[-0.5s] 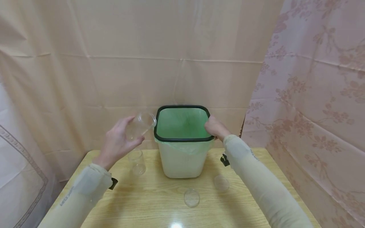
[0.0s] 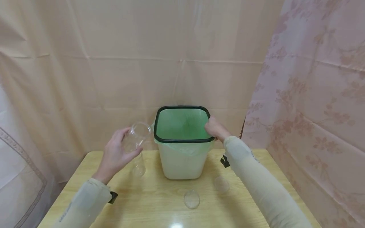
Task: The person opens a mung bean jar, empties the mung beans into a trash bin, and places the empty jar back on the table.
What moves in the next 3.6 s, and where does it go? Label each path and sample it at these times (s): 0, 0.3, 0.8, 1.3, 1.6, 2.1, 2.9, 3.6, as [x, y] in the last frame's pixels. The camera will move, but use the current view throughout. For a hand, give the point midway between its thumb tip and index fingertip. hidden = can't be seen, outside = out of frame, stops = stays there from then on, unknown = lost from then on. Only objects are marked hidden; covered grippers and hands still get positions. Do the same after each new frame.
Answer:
clear empty plastic jar: [136, 138] [135, 143] [137, 152] [136, 162] [137, 164] [139, 173] [141, 180] [142, 184]
left hand: [137, 139] [137, 146] [140, 154] [140, 165] [140, 167] [142, 174] [144, 182] [145, 185]

